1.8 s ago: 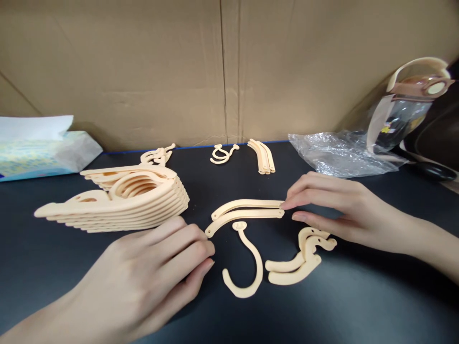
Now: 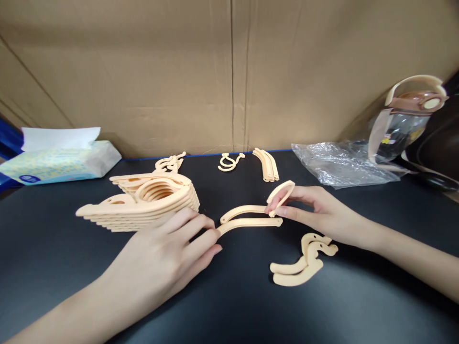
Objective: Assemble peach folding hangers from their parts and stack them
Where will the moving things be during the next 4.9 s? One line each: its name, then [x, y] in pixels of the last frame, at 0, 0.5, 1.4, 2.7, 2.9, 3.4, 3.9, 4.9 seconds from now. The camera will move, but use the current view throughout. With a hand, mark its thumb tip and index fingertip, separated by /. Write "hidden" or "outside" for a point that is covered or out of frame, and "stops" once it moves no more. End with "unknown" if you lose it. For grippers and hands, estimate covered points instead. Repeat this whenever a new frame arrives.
peach hanger hook: [285, 194] [286, 192] [286, 192] [281, 198] [279, 202] [277, 204] [283, 195] [283, 193]
peach curved hanger arm: [247, 223] [256, 244] [244, 278] [224, 284] [217, 283] [226, 272] [222, 246] [222, 244]
left hand: [218, 240]/[216, 242] [213, 239]/[219, 230] [196, 237]/[227, 223] [230, 287]/[239, 258] [237, 320]/[243, 256] [229, 264]/[251, 258] [234, 247]/[257, 231] [240, 246]/[258, 230]
right hand: [274, 210]/[272, 215] [276, 207]/[274, 212] [274, 211]/[274, 214] [275, 221]/[279, 217] [273, 221]/[275, 219] [270, 227]/[275, 221] [273, 215]/[277, 212] [275, 214]/[274, 201]

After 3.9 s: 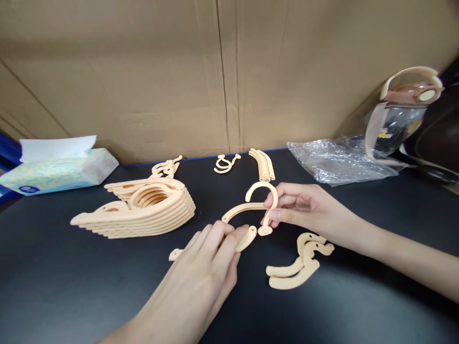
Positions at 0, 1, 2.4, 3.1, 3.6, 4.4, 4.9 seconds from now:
peach hanger hook: [273, 197] [274, 195] [273, 207] [270, 205] [268, 207] stops
peach curved hanger arm: [219, 248] [218, 248] [226, 257] stops
left hand: [228, 251]/[251, 234] [232, 250]/[251, 233] [246, 262]/[257, 246] [244, 260]/[259, 243] [247, 266]/[263, 243] [245, 257]/[257, 239] [244, 262]/[260, 240]
right hand: [264, 218]/[269, 214] [266, 216]/[266, 203] [266, 226]/[266, 215] [263, 227]/[269, 218] [257, 231]/[267, 222] [263, 217]/[252, 206] [259, 218]/[257, 218]

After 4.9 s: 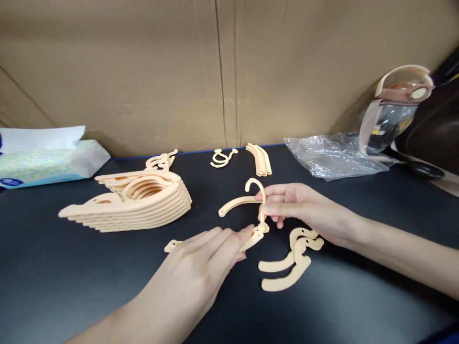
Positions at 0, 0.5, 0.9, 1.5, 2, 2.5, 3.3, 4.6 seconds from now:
peach curved hanger arm: [224, 247] [223, 249] [224, 250] [223, 252] [224, 252] [225, 252] [225, 252] [236, 234]
left hand: [240, 252]/[256, 231] [241, 253]/[260, 230] [241, 254]/[255, 232] [238, 252]/[254, 232] [242, 257]/[255, 233] [244, 255]/[256, 233] [244, 254]/[255, 230] [235, 244]/[248, 217]
right hand: [256, 209]/[254, 210] [255, 210]/[256, 202] [257, 218]/[261, 197] [259, 210]/[254, 183] [259, 213]/[256, 189] [259, 214]/[257, 191] [259, 216]/[257, 194] [267, 201]/[258, 199]

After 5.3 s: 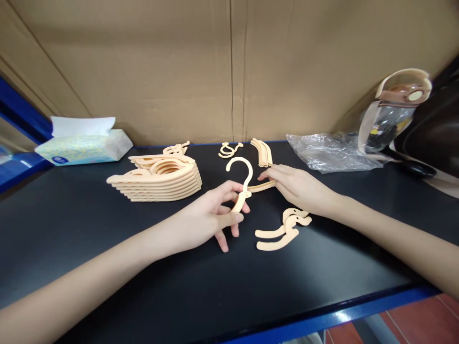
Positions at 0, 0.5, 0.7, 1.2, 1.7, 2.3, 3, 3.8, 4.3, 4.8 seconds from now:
peach hanger hook: [250, 172] [240, 172] [234, 172] [237, 172] [239, 176] [241, 181] [243, 183] [241, 182] [243, 180] [247, 187]
peach curved hanger arm: [237, 207] [208, 234] [206, 233] [206, 235] [204, 232] [204, 238] [205, 240] [207, 239] [205, 237] [206, 240]
peach curved hanger arm: [262, 187] [265, 183] [261, 179] [265, 188] [262, 196] [262, 202] [262, 206] [265, 212] [265, 204] [263, 207]
left hand: [249, 217]/[249, 197] [243, 198]/[252, 196] [235, 187]/[248, 195] [243, 190]/[248, 199] [246, 185]/[248, 203] [250, 195]/[248, 203] [247, 202]/[249, 207] [251, 202]/[250, 215] [246, 196]/[254, 206] [249, 207]/[255, 217]
right hand: [276, 179]/[261, 182] [265, 182]/[264, 178] [266, 181]/[260, 180] [264, 192]/[272, 197] [260, 199]/[263, 195] [261, 203]/[267, 198] [262, 206]/[268, 202] [260, 217]/[275, 211] [260, 209]/[269, 202] [259, 210]/[270, 203]

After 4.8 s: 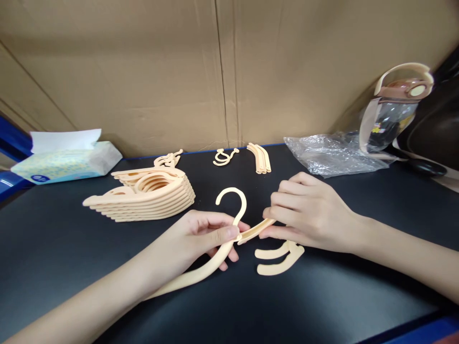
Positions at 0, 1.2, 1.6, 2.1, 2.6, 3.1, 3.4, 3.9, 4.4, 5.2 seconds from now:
peach hanger hook: [243, 204] [244, 203] [245, 205] [245, 205] [242, 206] [246, 208] [245, 205] [245, 200] [258, 184] [256, 199]
peach curved hanger arm: [196, 275] [203, 273] [206, 273] [205, 272] [207, 272] [223, 253] [224, 253] [229, 258] [255, 229] [261, 220]
peach curved hanger arm: [263, 225] [268, 233] [269, 235] [268, 232] [263, 218] [259, 208] [253, 205] [254, 202] [263, 175] [257, 189]
left hand: [247, 229]/[255, 238] [249, 224]/[253, 240] [253, 240]/[247, 254] [253, 241]/[250, 252] [251, 241]/[253, 240] [256, 260]/[251, 261] [254, 257]/[245, 263] [250, 263]/[237, 268] [236, 234]/[245, 230] [235, 228]/[244, 225]
right hand: [258, 230]/[271, 218] [258, 244]/[286, 234] [258, 250]/[284, 236] [258, 245]/[278, 232] [259, 230]/[263, 217] [259, 237]/[246, 217] [258, 242]/[242, 217] [259, 235]/[251, 230] [281, 193]/[280, 197] [274, 192]/[270, 200]

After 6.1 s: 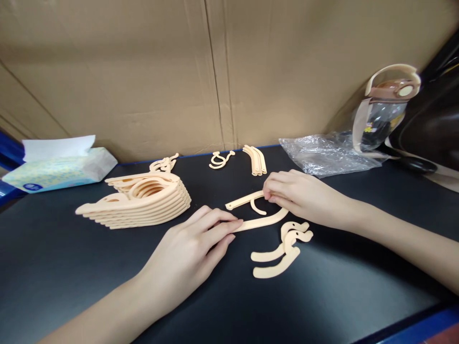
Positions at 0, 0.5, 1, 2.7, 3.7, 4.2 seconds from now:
peach notched hanger end piece: [287, 260] [287, 260] [287, 266] [253, 268] [253, 260] [225, 247]
left hand: [231, 234]/[245, 228] [256, 276]/[262, 262] [265, 293]/[258, 279] [243, 265]/[240, 283] [233, 255]/[239, 272] [224, 245]/[238, 246]

